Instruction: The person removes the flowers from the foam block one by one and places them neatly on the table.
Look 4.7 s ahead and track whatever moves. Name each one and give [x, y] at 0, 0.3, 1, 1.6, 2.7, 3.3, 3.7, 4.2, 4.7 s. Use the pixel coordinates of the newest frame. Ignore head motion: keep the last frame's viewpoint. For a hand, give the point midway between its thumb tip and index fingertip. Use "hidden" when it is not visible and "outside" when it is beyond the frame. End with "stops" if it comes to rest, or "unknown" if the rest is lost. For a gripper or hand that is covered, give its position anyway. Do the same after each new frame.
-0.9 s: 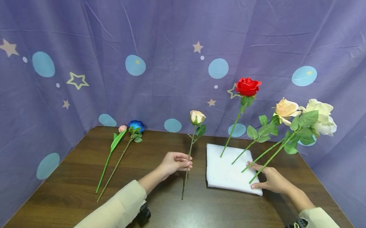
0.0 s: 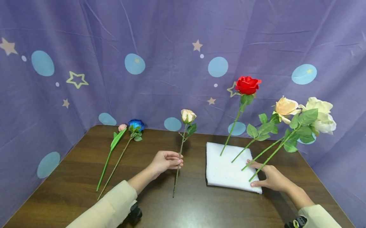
small cream rosebud with thin stem: [182, 141] [178, 142] [165, 143] [155, 144] [144, 146] [142, 146] stops
left hand: [177, 160] [172, 159] [159, 160] [149, 160] [138, 160] [133, 158] [134, 152] [148, 144] [164, 141]

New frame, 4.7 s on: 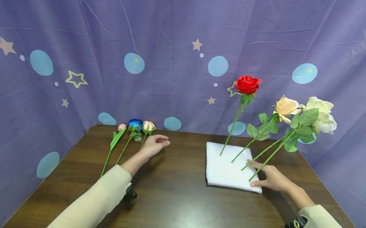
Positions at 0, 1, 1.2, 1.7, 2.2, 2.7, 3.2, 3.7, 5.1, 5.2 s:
red rose: [240, 111] [240, 111] [240, 111] [240, 111] [240, 111] [252, 128] [253, 135] [249, 125] [243, 119] [244, 120]
left hand: [164, 141] [193, 134] [200, 134] [215, 132] [223, 134] [228, 147] [229, 150] [229, 145] [225, 139] [226, 141]

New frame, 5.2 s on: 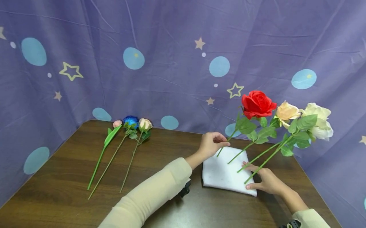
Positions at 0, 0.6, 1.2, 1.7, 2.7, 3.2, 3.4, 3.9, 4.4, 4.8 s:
red rose: [243, 122] [233, 117] [235, 116] [238, 114] [216, 112] [206, 117] [202, 120] [189, 125] [180, 130] [176, 135]
left hand: [224, 142] [222, 138] [224, 138] [224, 136] [211, 134] [202, 136] [198, 138] [186, 143] [175, 149] [169, 154]

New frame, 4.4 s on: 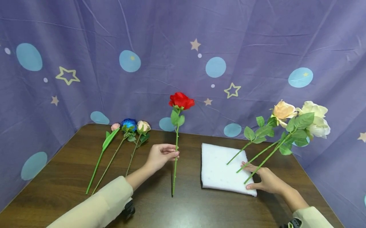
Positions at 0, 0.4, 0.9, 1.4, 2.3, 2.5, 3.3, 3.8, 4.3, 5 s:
red rose: [177, 132] [173, 137] [166, 142] [157, 151] [145, 151] stops
left hand: [174, 151] [167, 156] [159, 160] [151, 166] [138, 165] [138, 166] [149, 151] [176, 141] [203, 143] [228, 154]

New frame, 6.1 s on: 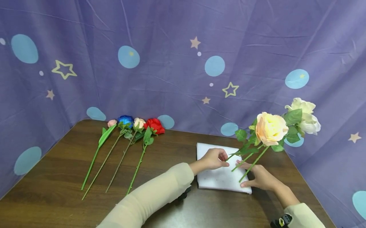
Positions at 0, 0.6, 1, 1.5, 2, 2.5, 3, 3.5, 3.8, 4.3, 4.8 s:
large peach rose: [255, 139] [256, 141] [254, 139] [244, 132] [231, 126] [231, 125] [221, 123] [218, 123] [218, 122] [218, 124] [216, 125]
left hand: [224, 163] [227, 159] [230, 156] [229, 150] [223, 145] [225, 142] [222, 142] [216, 143] [214, 143] [213, 144] [211, 144]

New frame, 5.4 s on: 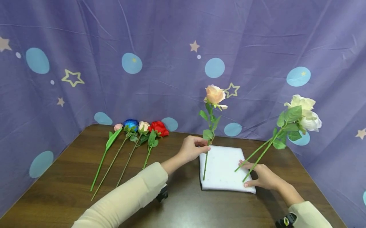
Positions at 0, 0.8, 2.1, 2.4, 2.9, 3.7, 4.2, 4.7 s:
large peach rose: [211, 128] [204, 131] [192, 136] [190, 138] [182, 143] [169, 151] [165, 153] [165, 154]
left hand: [205, 147] [198, 148] [187, 152] [185, 153] [177, 156] [162, 161] [159, 164] [154, 154]

